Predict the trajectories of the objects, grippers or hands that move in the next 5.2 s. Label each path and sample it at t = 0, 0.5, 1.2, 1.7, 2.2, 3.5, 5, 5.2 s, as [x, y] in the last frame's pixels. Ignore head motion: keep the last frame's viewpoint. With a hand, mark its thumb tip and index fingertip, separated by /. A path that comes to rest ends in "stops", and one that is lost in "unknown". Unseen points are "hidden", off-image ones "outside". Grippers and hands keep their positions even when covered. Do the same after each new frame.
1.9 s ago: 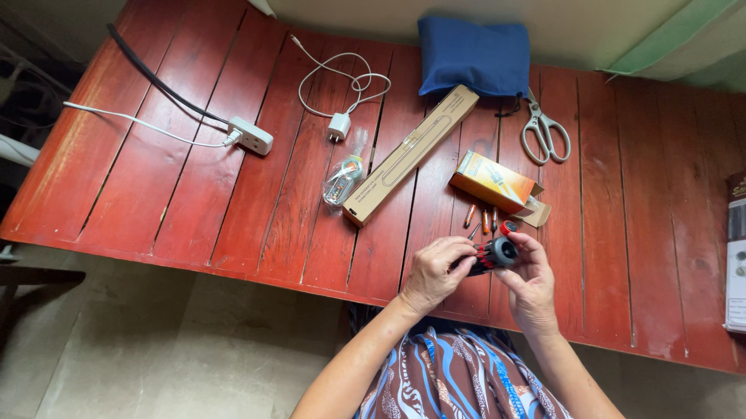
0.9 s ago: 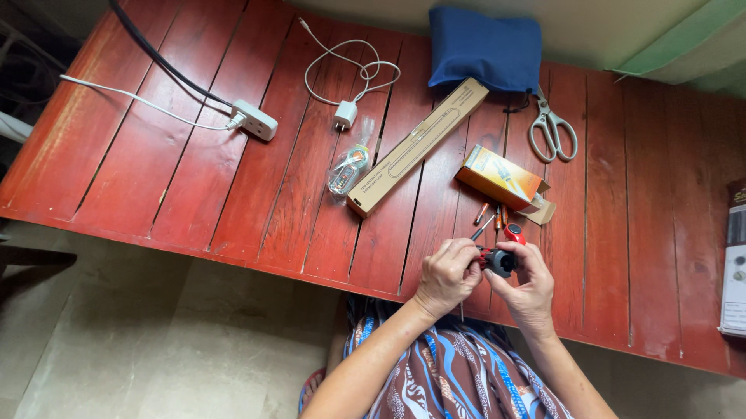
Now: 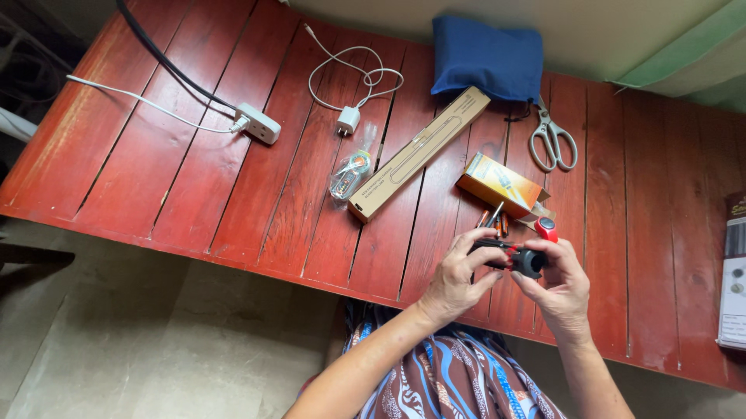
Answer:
black and red multi-screwdriver torch: [511, 257] [498, 255] [504, 261] [499, 261] [496, 252] [487, 245] [473, 254] [479, 255]
red battery cap: [547, 229] [554, 231] [546, 235] [542, 239] [560, 243] [543, 253] [491, 263] [497, 267]
left hand: [498, 274]/[500, 256] [420, 241]/[420, 237] [495, 258]/[501, 242] [481, 244]/[483, 236] [423, 210]/[417, 201] [421, 192]/[421, 173] [486, 279]/[489, 235] [489, 277]/[489, 238]
right hand: [513, 277]/[529, 244] [513, 277]/[532, 249] [504, 280]/[520, 254] [502, 280]/[518, 259] [511, 286]/[528, 267] [513, 279]/[513, 266] [515, 270]/[504, 254] [507, 272]/[502, 257]

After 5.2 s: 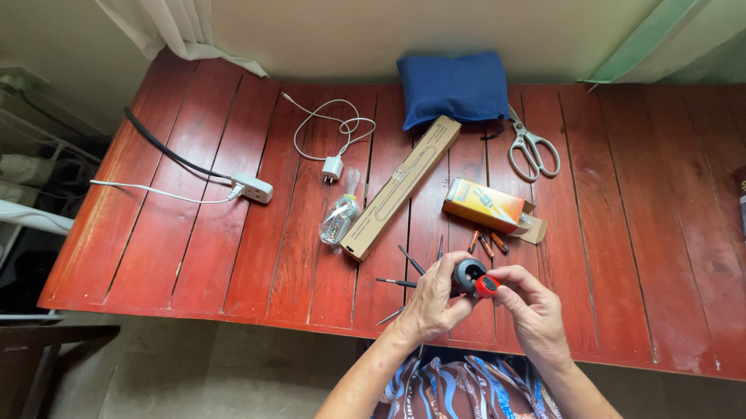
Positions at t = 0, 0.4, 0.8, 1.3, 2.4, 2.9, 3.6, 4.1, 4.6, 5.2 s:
black and red multi-screwdriver torch: [463, 277] [462, 279] [463, 279] [446, 278] [441, 281] [442, 278] [451, 267] [452, 271] [453, 275] [437, 268]
red battery cap: [487, 285] [490, 276] [481, 275] [461, 281] [448, 271] [451, 269] [462, 246] [463, 244] [468, 241] [474, 236]
left hand: [476, 297]/[469, 259] [457, 300]/[471, 254] [462, 303]/[472, 253] [453, 271]/[459, 267] [439, 253]/[452, 254] [415, 250]/[454, 245] [430, 215]/[460, 246] [425, 209]/[463, 238] [425, 214]/[473, 243] [392, 210]/[439, 239]
right hand: [497, 289]/[491, 274] [503, 285]/[502, 268] [491, 291]/[495, 273] [467, 294]/[470, 274] [453, 288]/[459, 264] [462, 284]/[461, 262] [483, 239]/[473, 235] [463, 266]/[472, 237] [479, 267]/[482, 237] [483, 252]/[480, 234]

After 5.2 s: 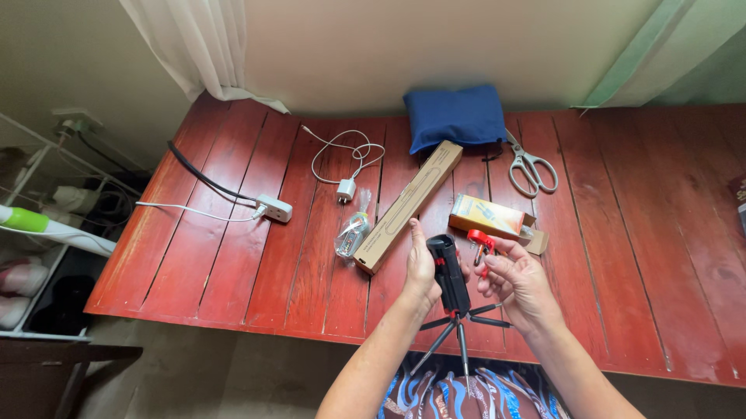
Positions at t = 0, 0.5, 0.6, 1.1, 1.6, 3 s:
black and red multi-screwdriver torch: [449, 275] [453, 264] [455, 262] [449, 263] [446, 266] [428, 260]
red battery cap: [481, 242] [491, 246] [493, 244] [499, 284] hidden [514, 292]
orange and black battery: [494, 251] [494, 251] [494, 251] [494, 251] [490, 250] [454, 278]
left hand: [405, 221]/[449, 247] [418, 230]/[463, 257] [421, 231]/[465, 260] [422, 239]/[458, 268] [421, 244]/[457, 273] [407, 232]/[434, 281]
right hand: [491, 258]/[489, 242] [499, 267]/[499, 247] [500, 265]/[502, 245] [507, 290]/[504, 277] [493, 263]/[503, 258] [464, 296]/[457, 290]

